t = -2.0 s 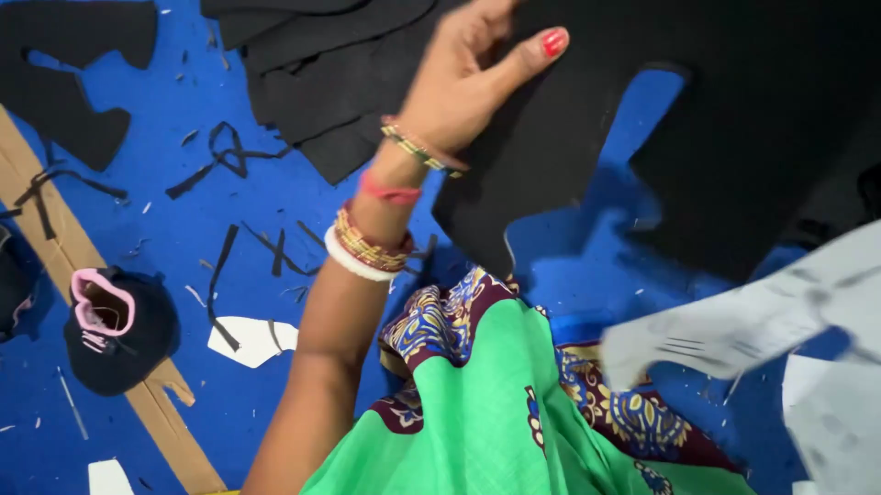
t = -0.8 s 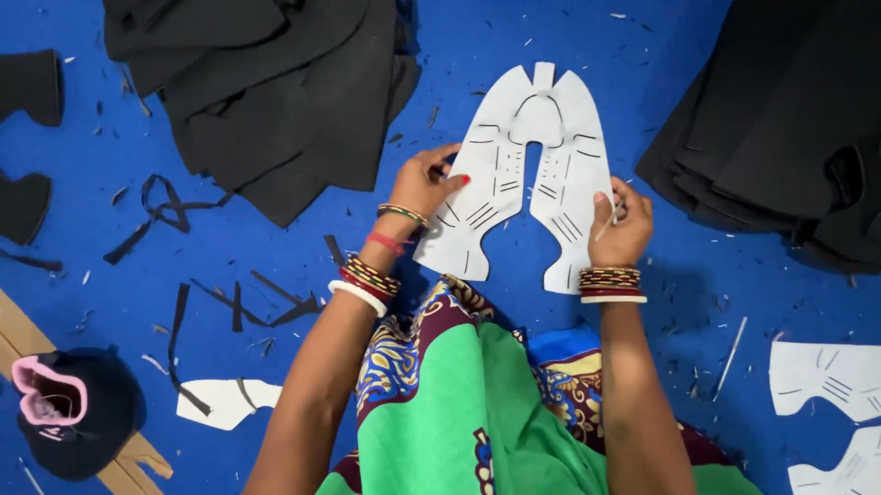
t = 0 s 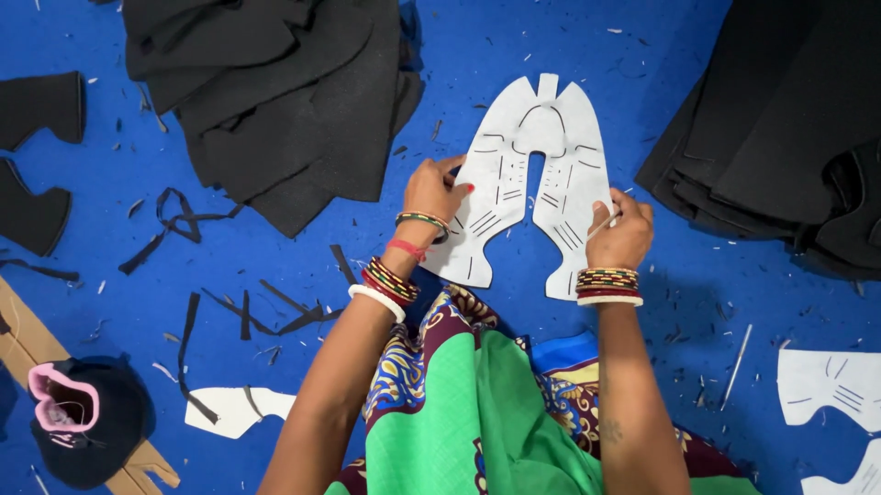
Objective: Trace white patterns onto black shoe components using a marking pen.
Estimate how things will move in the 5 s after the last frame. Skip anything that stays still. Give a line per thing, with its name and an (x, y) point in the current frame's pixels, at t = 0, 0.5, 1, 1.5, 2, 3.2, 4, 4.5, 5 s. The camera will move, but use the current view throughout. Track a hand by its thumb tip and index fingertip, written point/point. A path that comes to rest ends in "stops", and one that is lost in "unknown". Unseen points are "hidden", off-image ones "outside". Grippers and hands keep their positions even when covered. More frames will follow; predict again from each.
thin marking pen: (604, 224) (603, 227) (601, 227) (602, 263) (620, 211) (571, 156) (607, 135) (594, 108) (586, 121)
left hand: (470, 190)/(463, 157) (475, 182)/(513, 139) (523, 183)/(538, 152) (542, 203)/(538, 160) (541, 210)/(538, 164) (533, 198)/(534, 162) stops
right hand: (599, 205)/(614, 193) (598, 209)/(610, 198) (596, 210)/(611, 199) (594, 244)/(615, 219) (590, 194)/(588, 181) (563, 155)/(562, 154) (585, 145)/(586, 144) (561, 116)/(564, 112) (563, 127)/(564, 126)

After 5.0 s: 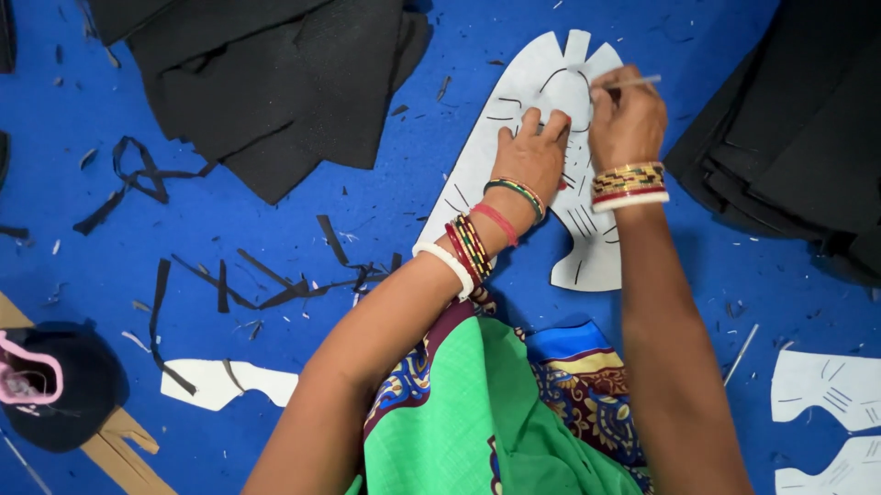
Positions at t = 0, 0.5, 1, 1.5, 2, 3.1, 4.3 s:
thin marking pen: (626, 84) (591, 63) (583, 61) (625, 91) (625, 94) (598, 81) (615, 113)
left hand: (554, 166)/(556, 132) (554, 162)/(558, 135) (561, 175)/(558, 136) (560, 175)/(565, 122) (506, 239)/(478, 169) (517, 177)/(523, 154) (510, 179)/(523, 150)
right hand: (598, 89)/(600, 88) (560, 82)/(563, 77) (556, 80)/(557, 74) (579, 87)/(583, 80) (577, 89)/(583, 83) (573, 101)/(574, 98) (605, 109)/(603, 103)

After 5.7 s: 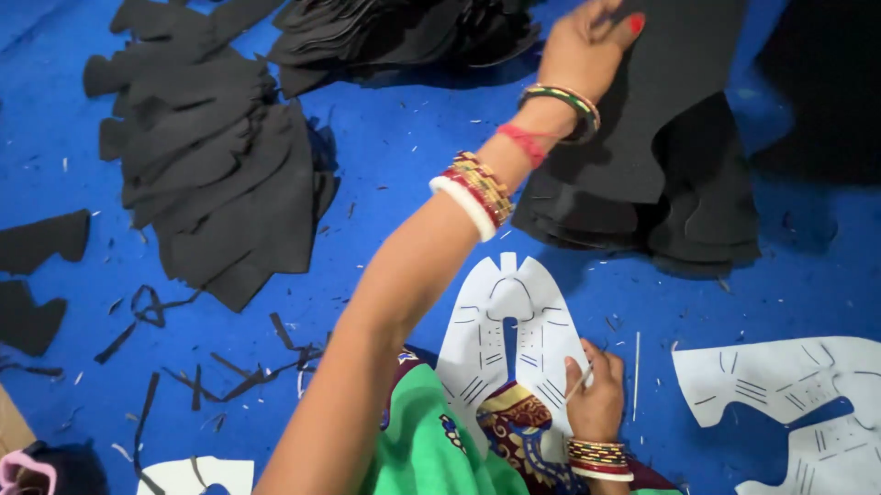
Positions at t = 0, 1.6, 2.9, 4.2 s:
white shoe pattern template: (509, 351) hidden (531, 287) (463, 259)
thin marking pen: (580, 382) hidden (697, 362) (528, 271)
black shoe upper piece: (661, 83) (587, 164) stops
black shoe upper piece: (255, 213) (352, 249) (424, 215) hidden
left hand: (633, 36)/(622, 15) (401, 253)/(366, 209) (444, 223)/(461, 209) (414, 274)/(410, 258)

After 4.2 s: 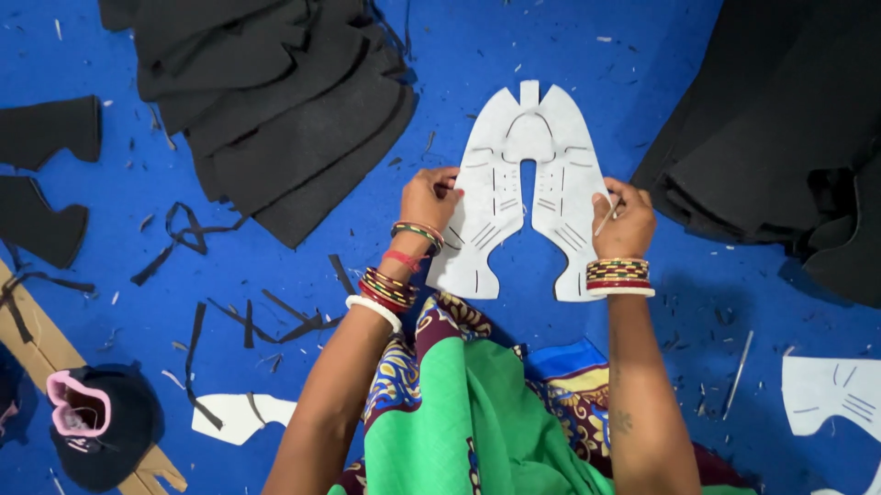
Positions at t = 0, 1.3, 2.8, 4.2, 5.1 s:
thin marking pen: (606, 217) (592, 249) (589, 147) (600, 137) (613, 124)
left hand: (461, 193)/(458, 172) (512, 166)/(519, 144) (547, 202)/(544, 149) stops
right hand: (597, 197)/(607, 183) (591, 227)/(618, 207) (562, 151)/(558, 145) (580, 143)/(582, 141) (583, 138)/(585, 137)

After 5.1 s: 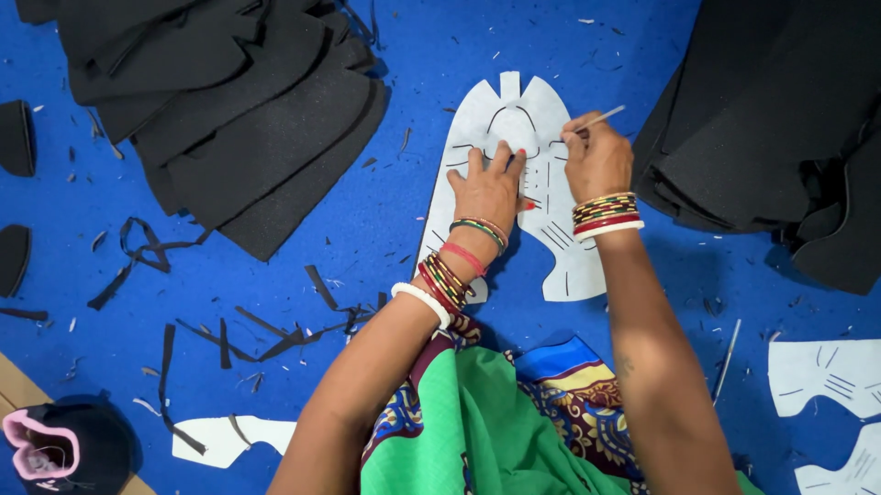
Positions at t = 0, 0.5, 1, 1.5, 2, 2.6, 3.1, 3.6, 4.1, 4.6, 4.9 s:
thin marking pen: (595, 121) (567, 102) (561, 117) (520, 114) (547, 101) (501, 138) (501, 124) (488, 123) (454, 136) (586, 193) (645, 277)
left hand: (526, 204)/(521, 150) (528, 206)/(520, 153) (528, 207)/(522, 156) (528, 206)/(519, 166) (529, 206)/(521, 163) (536, 212)/(529, 181) (526, 205)/(525, 183) (525, 210)/(524, 192) (537, 205)/(537, 178) (536, 205)/(538, 161) (506, 196)/(501, 155)
right hand: (563, 136)/(565, 136) (536, 112)/(540, 109) (538, 122)/(539, 121) (500, 130)/(500, 127) (515, 116)/(515, 113) (496, 157)/(499, 153) (487, 142)/(486, 139) (484, 144)/(481, 142) (458, 140)/(460, 140) (579, 190)/(587, 174) (567, 231)/(607, 214)

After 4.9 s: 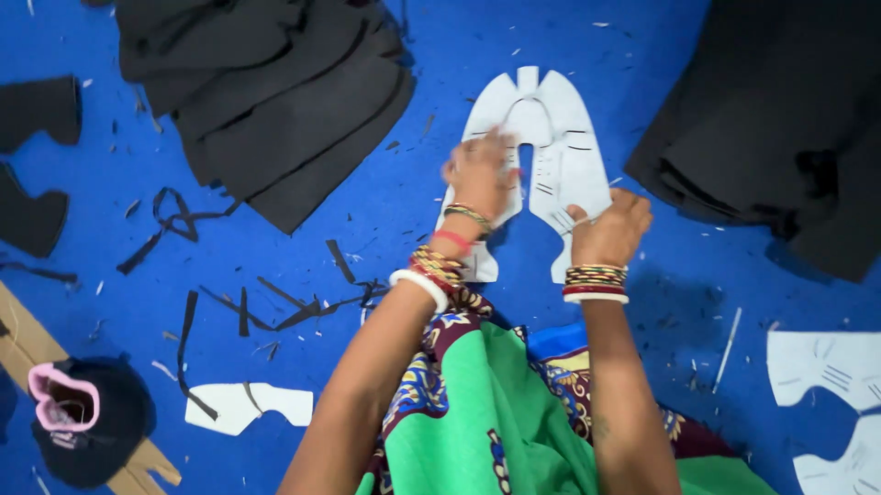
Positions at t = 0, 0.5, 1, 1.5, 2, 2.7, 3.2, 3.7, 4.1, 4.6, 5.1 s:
white shoe pattern template: (530, 172) (689, 302) (639, 319) (637, 301) (643, 301) (637, 304) (681, 340) (803, 262) (529, 183) (539, 176) (539, 173)
thin marking pen: (646, 253) (746, 405) (678, 381) (680, 368) (690, 373) (695, 373) (747, 450) outside (615, 232) (615, 224) (608, 222)
black shoe upper piece: hidden (537, 145) outside (880, 78) stops
black shoe upper piece: (310, 144) (310, 144) (310, 144) (310, 144) (310, 77) (297, 103) (491, 137) (553, 161) (507, 221) hidden hidden
left hand: (516, 176)/(514, 136) (492, 135)/(492, 117) outside (631, 29)/outside (330, 104)/(283, 18) outside/(246, 1) (512, 160)/(492, 104) (535, 153)/(523, 112) (459, 174)/(463, 154) (474, 187)/(464, 160) (474, 186)/(459, 159)
right hand: (574, 210)/(612, 194) (736, 372)/(757, 372) (684, 353)/(705, 345) (682, 341)/(702, 333) (687, 343)/(709, 345) (690, 343)/(709, 343) (745, 409)/(758, 404) (848, 374)/(867, 355) (602, 205)/(615, 193) stops

